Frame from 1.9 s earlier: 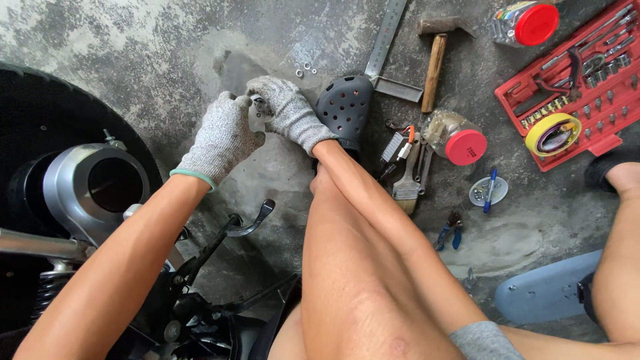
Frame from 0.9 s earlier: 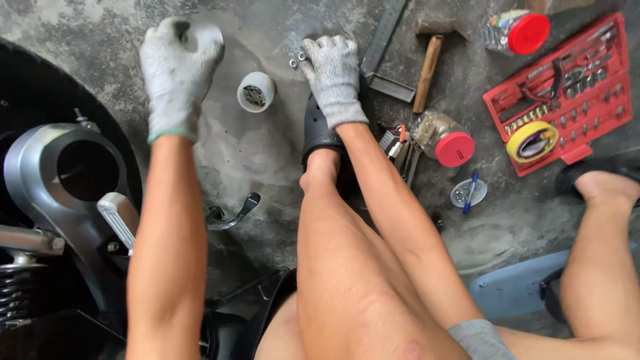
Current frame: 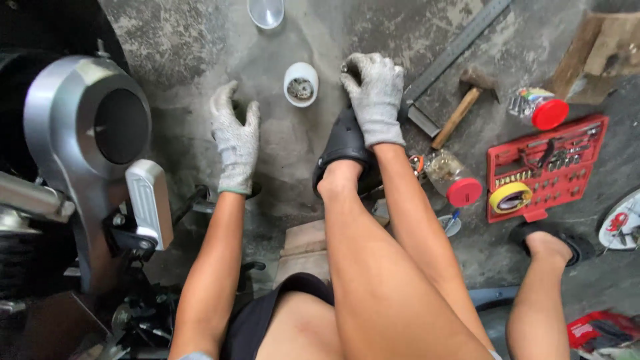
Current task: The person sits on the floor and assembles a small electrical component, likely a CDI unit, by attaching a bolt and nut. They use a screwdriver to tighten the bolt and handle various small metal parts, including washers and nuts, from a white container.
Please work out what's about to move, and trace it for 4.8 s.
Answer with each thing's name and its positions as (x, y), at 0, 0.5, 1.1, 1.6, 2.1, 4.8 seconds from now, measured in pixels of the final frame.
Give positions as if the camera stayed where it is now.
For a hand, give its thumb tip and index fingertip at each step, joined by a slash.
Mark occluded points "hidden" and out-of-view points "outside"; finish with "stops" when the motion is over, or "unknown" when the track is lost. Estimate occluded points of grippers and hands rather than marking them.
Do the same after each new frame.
left hand: (254, 105)/(233, 82) (258, 109)/(238, 86) (259, 114)/(243, 92) (261, 100)/(246, 76) (269, 117)/(267, 97) unknown
right hand: (342, 77)/(349, 64) (324, 89)/(336, 75) (357, 79)/(363, 71) (356, 79)/(364, 74) (360, 86)/(367, 80) (400, 226)/(394, 223)

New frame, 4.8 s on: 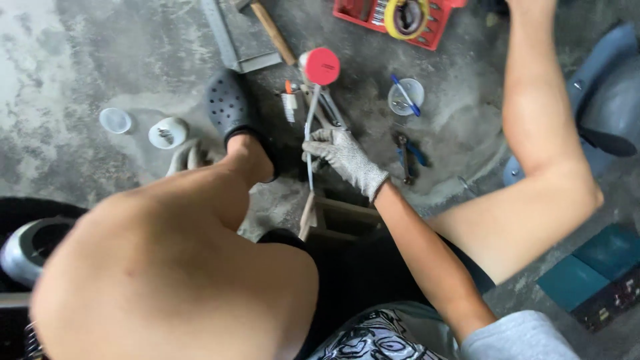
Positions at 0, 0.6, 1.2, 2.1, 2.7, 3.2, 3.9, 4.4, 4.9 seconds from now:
bent metal rod: (309, 138) (153, 141) (172, 148) (167, 152) (78, 157) outside (114, 140) (119, 138) (122, 137)
small steel nut: hidden hidden hidden hidden (162, 121) (168, 121) (176, 121) stops
right hand: (308, 146)/(306, 148) (191, 116)/(194, 106) (179, 121)/(174, 116) (189, 115)/(189, 112) (165, 115)/(168, 110) (160, 156)/(168, 155) (184, 122)/(188, 118) stops

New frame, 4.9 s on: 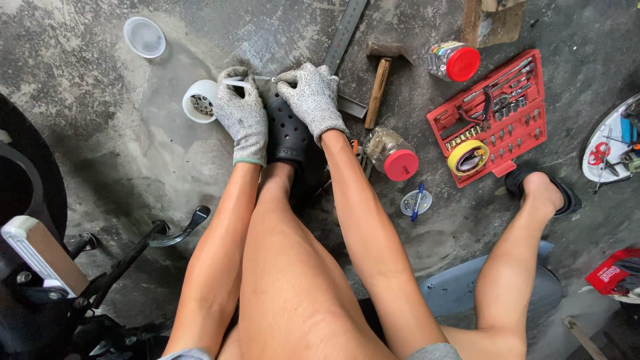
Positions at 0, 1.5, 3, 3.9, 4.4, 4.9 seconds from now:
white plastic container of small metal parts: (200, 102) (200, 102) (200, 102) (200, 102) (218, 42) (223, 44)
translucent round lid: (144, 37) (144, 37) (144, 37) (144, 37) (144, 37) outside
bent metal rod: (240, 81) (242, 79) (254, 67) (489, 62) stops
left hand: (249, 76)/(242, 71) (251, 76)/(246, 72) (274, 74)/(267, 65) (371, 80)/(378, 66) outside (193, 6)/outside
right hand: (280, 84)/(281, 79) (279, 82)/(283, 77) (321, 83)/(328, 80) (376, 138)/(389, 131) (229, 65)/(237, 57) (230, 82)/(234, 16)

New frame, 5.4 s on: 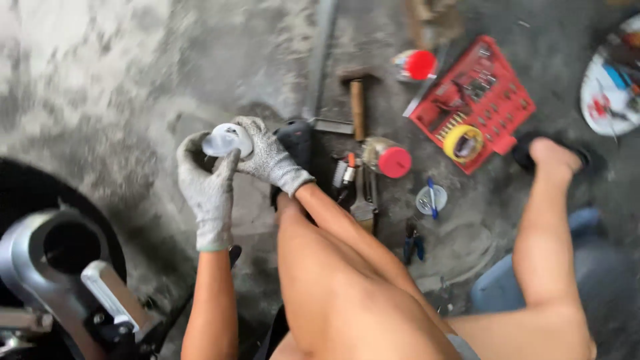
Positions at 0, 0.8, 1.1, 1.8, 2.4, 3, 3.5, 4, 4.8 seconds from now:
white plastic container of small metal parts: (235, 140) (485, 295) (503, 349) (496, 315) (494, 296) (482, 294) (443, 258) (372, 276) (423, 113)
translucent round lid: (217, 143) outside outside outside outside (530, 336) (529, 336) (430, 319) (426, 115)
left hand: (239, 148)/(207, 130) outside/(605, 320) outside/(556, 326) outside/(603, 345) outside/(558, 296) outside/(618, 331) (508, 356)/(537, 299) (434, 350)/(450, 296) (430, 131)/(450, 112)
right hand: (226, 159)/(233, 117) (424, 300)/(501, 231) outside/(508, 310) (469, 349)/(523, 287) (467, 343)/(523, 275) (472, 334)/(530, 289) (440, 306)/(487, 259) (392, 339)/(403, 282) (414, 245)/(412, 239)

